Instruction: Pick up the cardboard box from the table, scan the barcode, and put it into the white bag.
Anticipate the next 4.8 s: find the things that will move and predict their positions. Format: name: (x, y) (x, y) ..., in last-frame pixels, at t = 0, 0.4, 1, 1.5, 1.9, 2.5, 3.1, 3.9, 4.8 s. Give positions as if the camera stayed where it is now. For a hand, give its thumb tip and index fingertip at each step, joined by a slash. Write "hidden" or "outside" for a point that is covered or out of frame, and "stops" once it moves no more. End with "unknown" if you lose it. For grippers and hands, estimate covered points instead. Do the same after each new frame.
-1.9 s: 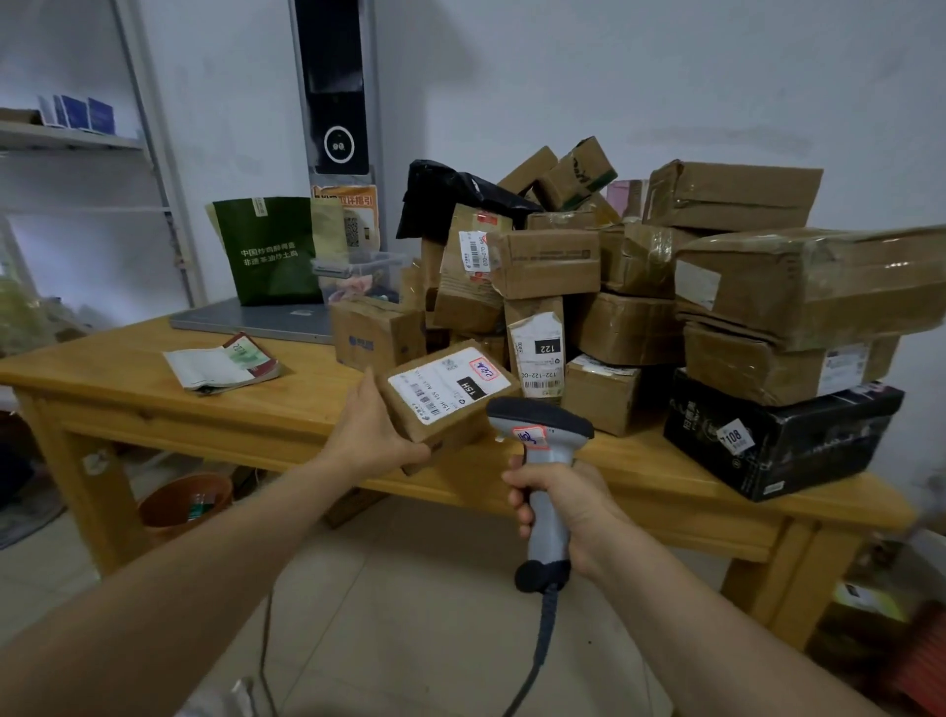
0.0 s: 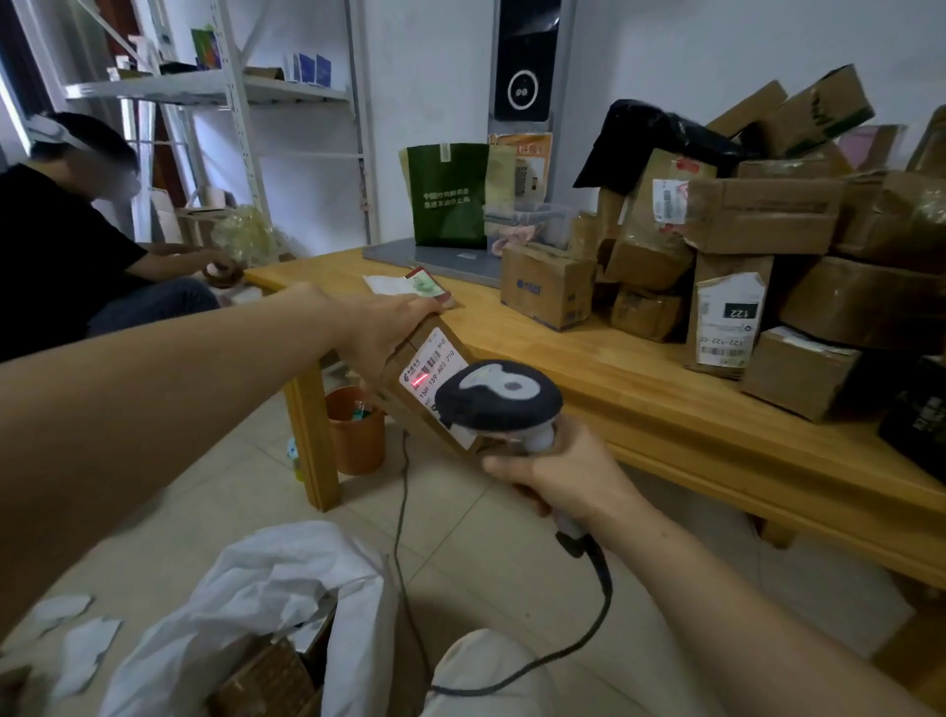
gray handheld barcode scanner: (525, 429) (456, 515) (439, 518) (609, 424) (793, 351) outside outside outside (925, 337)
large tape-wrapped cardboard box: outside outside outside outside outside outside outside outside (663, 293)
right hand: (486, 460)/(494, 441) (415, 530)/(426, 529) (398, 529)/(406, 530) (552, 435)/(564, 427) (726, 358)/(753, 356) outside outside outside (873, 311)/(870, 313)

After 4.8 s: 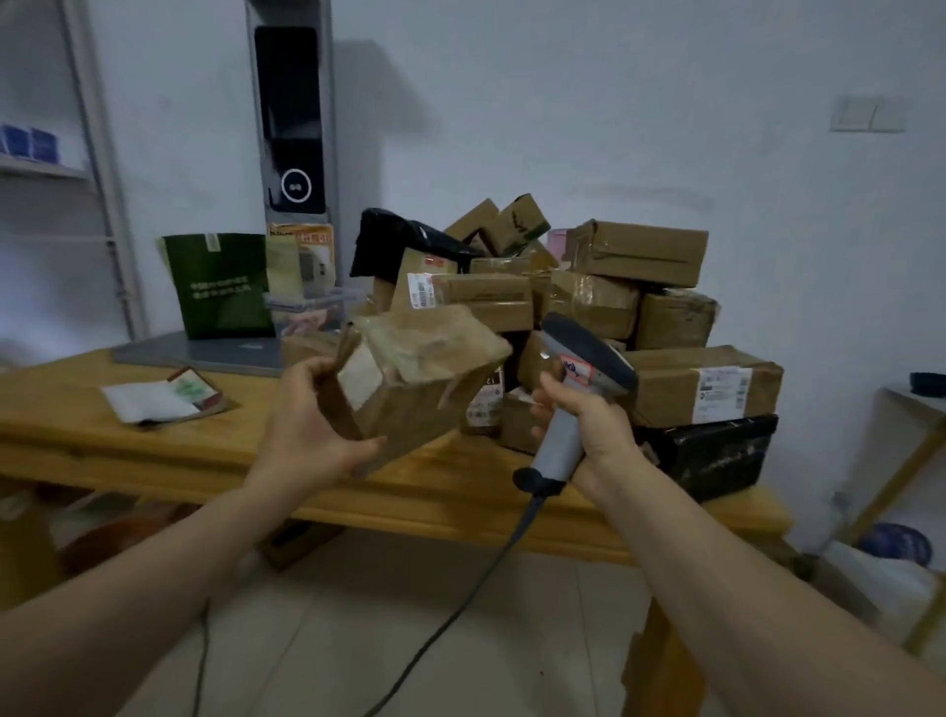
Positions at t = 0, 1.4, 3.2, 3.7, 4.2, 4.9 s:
gray handheld barcode scanner: (572, 396) (364, 477) (138, 652) (174, 645) (401, 491) (769, 463)
large tape-wrapped cardboard box: (417, 377) (215, 420) hidden outside hidden hidden
left hand: (388, 436)/(335, 354) (226, 366)/(195, 354) unknown
right hand: (538, 382)/(543, 381) (320, 514)/(336, 470) (87, 711)/(104, 695) (117, 677)/(131, 672) (347, 495)/(363, 498) (713, 443)/(721, 446)

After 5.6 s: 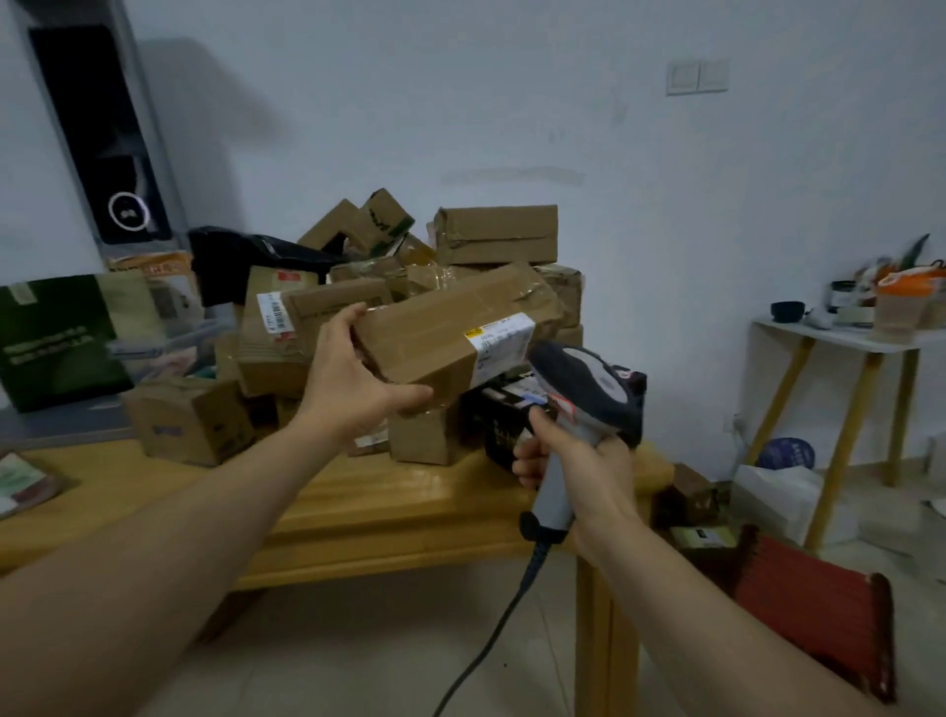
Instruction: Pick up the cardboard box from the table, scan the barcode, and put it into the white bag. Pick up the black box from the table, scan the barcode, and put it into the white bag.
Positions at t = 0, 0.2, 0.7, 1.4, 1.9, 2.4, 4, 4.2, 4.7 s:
gray handheld barcode scanner: (576, 429) (455, 437) (311, 477) (264, 454) (207, 469) outside outside outside (422, 465)
long cardboard box with white and yellow label: (458, 334) (334, 334) (83, 342) (72, 376) (6, 402) outside outside stops
left hand: (434, 390)/(370, 301) (324, 415)/(247, 307) (100, 423)/(7, 372) (68, 462)/(9, 429) outside outside outside outside (358, 471)/(319, 403)
right hand: (531, 412)/(534, 426) (407, 441)/(422, 448) (238, 504)/(264, 505) (185, 446)/(204, 458) (123, 460)/(143, 473) outside outside outside (367, 485)/(383, 487)

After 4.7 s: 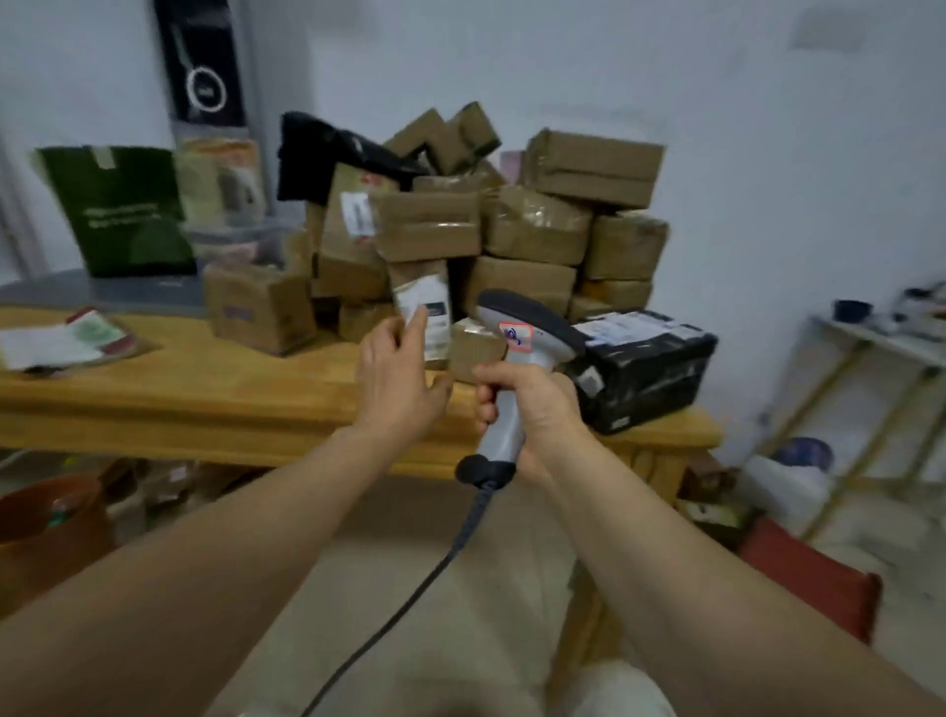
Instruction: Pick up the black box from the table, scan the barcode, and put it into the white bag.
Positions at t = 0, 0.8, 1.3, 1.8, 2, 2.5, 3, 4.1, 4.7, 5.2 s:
gray handheld barcode scanner: (517, 373) (720, 401) (578, 377) (464, 400) (432, 398) (356, 405) (186, 529) outside outside outside
black box with white label: (643, 370) (659, 351) (509, 293) (332, 344) (285, 350) (161, 378) outside outside outside outside
left hand: (439, 374)/(411, 304) (642, 350)/(615, 380) (489, 225)/(434, 227) (313, 248)/(273, 242) (266, 250)/(229, 247) (144, 272)/(109, 271) outside outside outside outside
right hand: (461, 382)/(480, 386) (673, 393)/(677, 386) (527, 397)/(542, 390) (411, 433)/(426, 425) (383, 428)/(399, 424) (293, 430)/(310, 426) (118, 527)/(147, 523) outside outside outside

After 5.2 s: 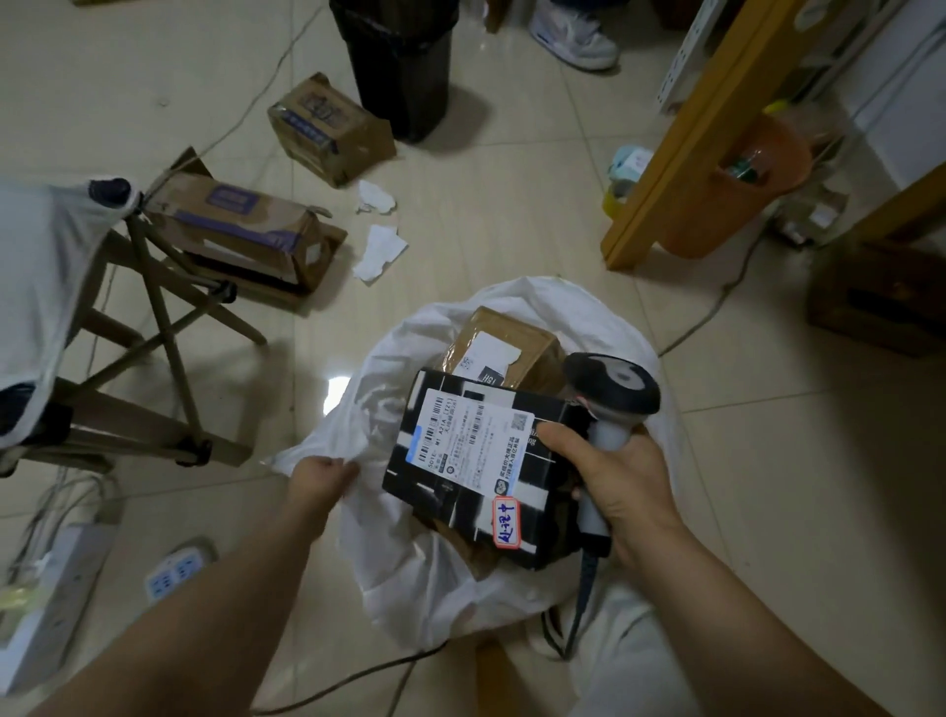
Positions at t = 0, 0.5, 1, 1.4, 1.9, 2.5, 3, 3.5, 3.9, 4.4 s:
gray handheld barcode scanner: (606, 432) (497, 387) (633, 430) (612, 407) (761, 268) (688, 373) (650, 377) (657, 370) (696, 262) (690, 283)
black box with white label: (485, 466) (351, 570) hidden hidden hidden hidden hidden hidden hidden hidden
white woven bag: (488, 458) (490, 452) (481, 446) (474, 447) (409, 439) (429, 495) (428, 479) (433, 450) (421, 395) (424, 395)
left hand: (355, 469)/(352, 481) (333, 409)/(327, 406) (348, 440)/(316, 427) (352, 440)/(332, 449) (217, 346)/(185, 318) (254, 439)/(221, 419) (269, 437)/(237, 433) (272, 455)/(250, 454) (247, 312)/(226, 314) (232, 356)/(215, 338)
right hand: (537, 432)/(559, 415) (450, 405)/(485, 400) (602, 453)/(619, 448) (592, 432)/(602, 425) (694, 300)/(734, 282) (650, 401)/(680, 392) (628, 405)/(657, 403) (643, 410)/(654, 395) (670, 324)/(690, 291) (671, 348)/(680, 336)

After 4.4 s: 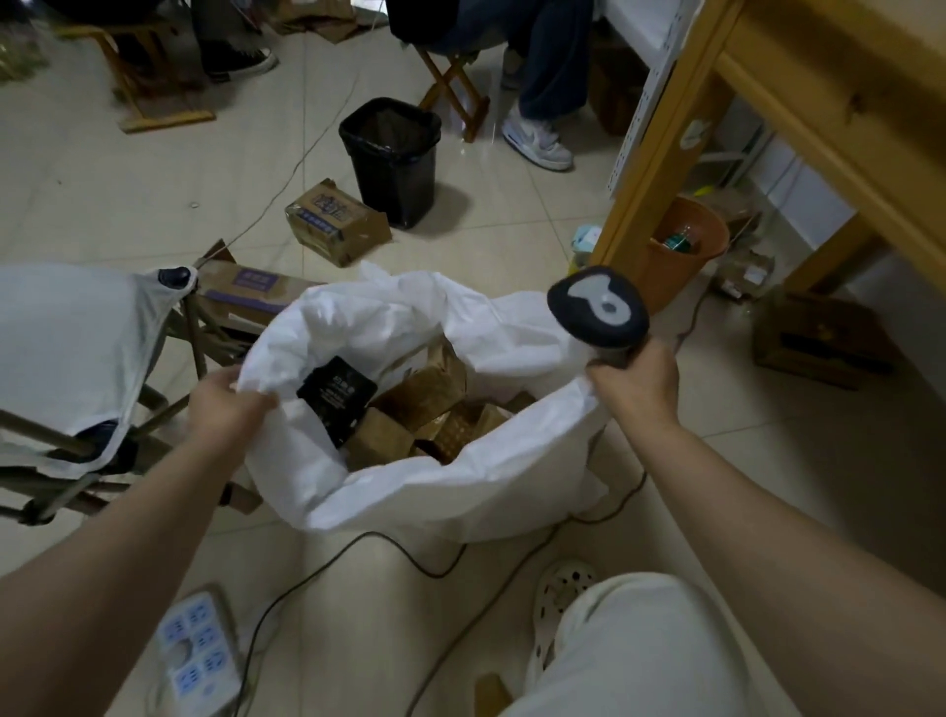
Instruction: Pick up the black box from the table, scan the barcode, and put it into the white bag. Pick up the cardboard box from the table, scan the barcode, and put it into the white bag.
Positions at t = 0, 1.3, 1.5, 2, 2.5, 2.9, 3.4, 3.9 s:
white woven bag: (421, 411) hidden hidden hidden hidden hidden outside outside

